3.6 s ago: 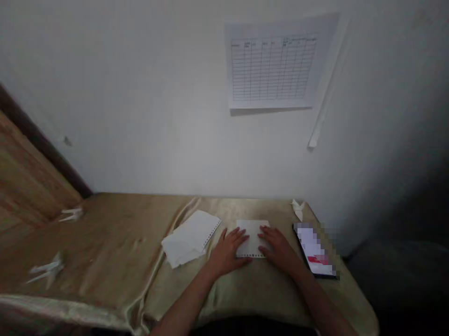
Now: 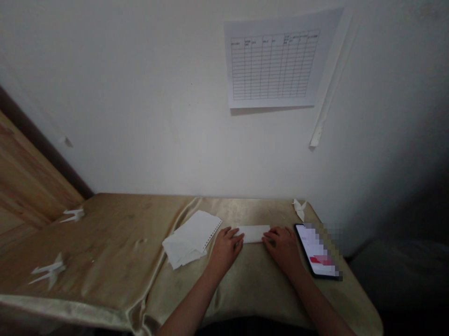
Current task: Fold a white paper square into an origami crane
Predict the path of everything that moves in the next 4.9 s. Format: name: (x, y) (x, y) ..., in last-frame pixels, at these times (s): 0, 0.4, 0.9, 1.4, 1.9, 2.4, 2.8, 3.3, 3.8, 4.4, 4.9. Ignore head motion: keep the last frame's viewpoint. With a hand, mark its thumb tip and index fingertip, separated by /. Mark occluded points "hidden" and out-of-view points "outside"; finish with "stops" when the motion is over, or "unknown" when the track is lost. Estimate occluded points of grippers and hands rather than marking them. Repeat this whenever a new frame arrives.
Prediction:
left hand: (241, 242)/(245, 236) (241, 242)/(244, 237) (241, 241)/(244, 236) (242, 238)/(244, 236) (242, 239)/(246, 233) (246, 240)/(249, 234) (251, 241)/(251, 232) (252, 241)/(250, 231) (245, 242)/(246, 231) (236, 242)/(241, 234) (238, 244)/(240, 233)

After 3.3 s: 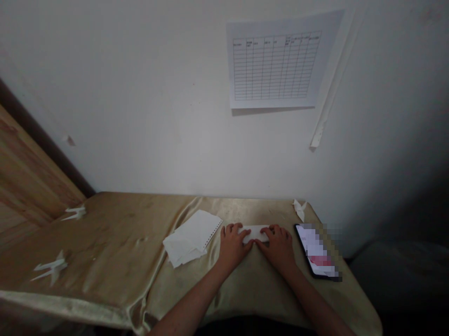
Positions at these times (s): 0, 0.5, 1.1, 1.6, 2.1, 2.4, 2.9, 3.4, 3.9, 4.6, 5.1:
left hand: (252, 241)/(250, 231) (245, 242)/(247, 231) (236, 242)/(241, 234) (239, 244)/(240, 233) (253, 244)/(241, 229) (254, 243)/(240, 227) (248, 245)/(240, 229) (236, 245)/(237, 229) (239, 242)/(239, 231) (253, 244)/(238, 227) (247, 245)/(238, 228)
right hand: (258, 239)/(262, 233) (262, 239)/(263, 233) (273, 240)/(265, 236) (273, 240)/(266, 238) (258, 242)/(263, 233) (259, 242)/(263, 232) (267, 243)/(263, 231) (276, 242)/(264, 232) (271, 239)/(265, 233) (257, 242)/(264, 232) (266, 243)/(264, 231)

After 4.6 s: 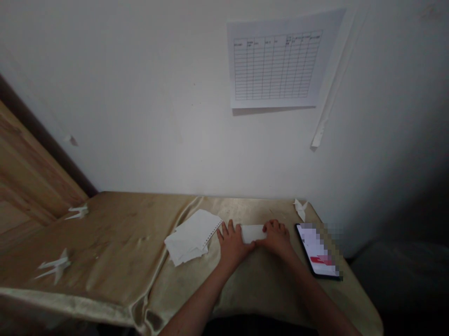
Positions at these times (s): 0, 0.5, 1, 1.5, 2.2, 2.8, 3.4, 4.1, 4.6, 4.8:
white paper square: (253, 233) (253, 234) (253, 234) (253, 234) (254, 229) (253, 229) (255, 224) (254, 227) (255, 234) (253, 235)
left hand: (254, 243)/(239, 226) (247, 244)/(238, 228) (236, 245)/(237, 231) (237, 243)/(238, 231) (241, 229)/(241, 218) (244, 236)/(242, 220) (243, 236)/(243, 214) (237, 222)/(246, 227) (244, 242)/(250, 231) (248, 245)/(250, 231)
right hand: (257, 242)/(265, 231) (266, 242)/(265, 230) (277, 242)/(266, 232) (271, 240)/(265, 230) (268, 233)/(264, 217) (268, 232)/(263, 220) (271, 218)/(270, 220) (267, 222)/(266, 235) (262, 236)/(258, 229) (264, 232)/(259, 224)

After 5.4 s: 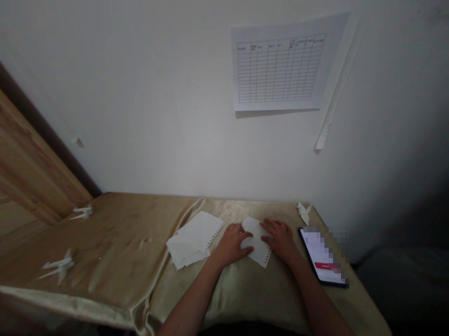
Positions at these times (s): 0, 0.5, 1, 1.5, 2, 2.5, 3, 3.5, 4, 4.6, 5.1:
white paper square: (255, 240) (254, 235) (252, 234) (252, 229) stops
left hand: (252, 251)/(252, 237) (256, 253)/(256, 234) (253, 257)/(253, 237) (247, 238)/(246, 239) (245, 237)/(249, 224) (247, 239)/(248, 231) (247, 237)/(248, 227) (246, 235)/(248, 226) stops
right hand: (265, 236)/(260, 224) (265, 239)/(259, 230) (263, 242)/(258, 233) (264, 240)/(262, 233) (268, 232)/(267, 227) (263, 236)/(268, 230) (265, 233)/(267, 229) stops

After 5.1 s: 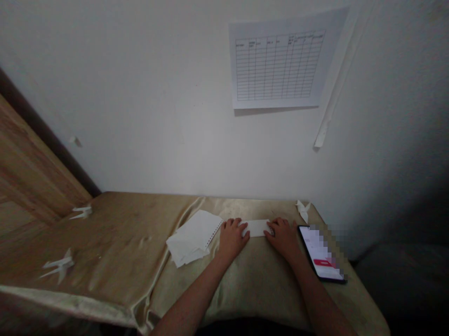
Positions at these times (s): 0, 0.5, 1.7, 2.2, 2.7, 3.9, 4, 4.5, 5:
left hand: (248, 232)/(248, 225) (249, 232)/(251, 226) (245, 237)/(246, 226) (235, 238)/(241, 230) (239, 238)/(240, 230) (251, 238)/(240, 225) (249, 238)/(240, 227) (238, 239)/(240, 228) (244, 237)/(240, 229)
right hand: (267, 231)/(267, 225) (267, 231)/(266, 222) (267, 235)/(264, 225) (275, 237)/(267, 225) (275, 234)/(268, 226) (266, 236)/(266, 222) (267, 235)/(267, 222) (274, 234)/(268, 223) (268, 234)/(268, 225)

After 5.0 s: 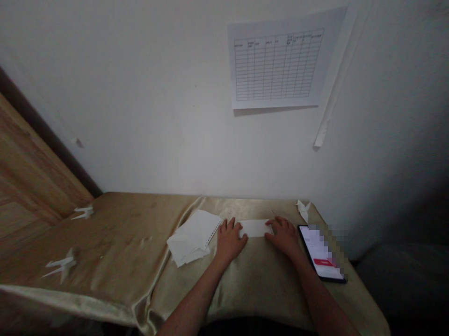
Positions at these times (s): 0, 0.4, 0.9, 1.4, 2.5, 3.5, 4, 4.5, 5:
left hand: (244, 236)/(240, 228) (255, 236)/(240, 221) (249, 237)/(241, 223) (238, 238)/(240, 227) (241, 234)/(244, 229) (245, 243)/(243, 234) stops
right hand: (269, 234)/(268, 224) (259, 235)/(268, 223) (267, 235)/(269, 221) (277, 235)/(270, 222) (273, 239)/(266, 223) (262, 233)/(261, 233) (260, 229)/(260, 230) stops

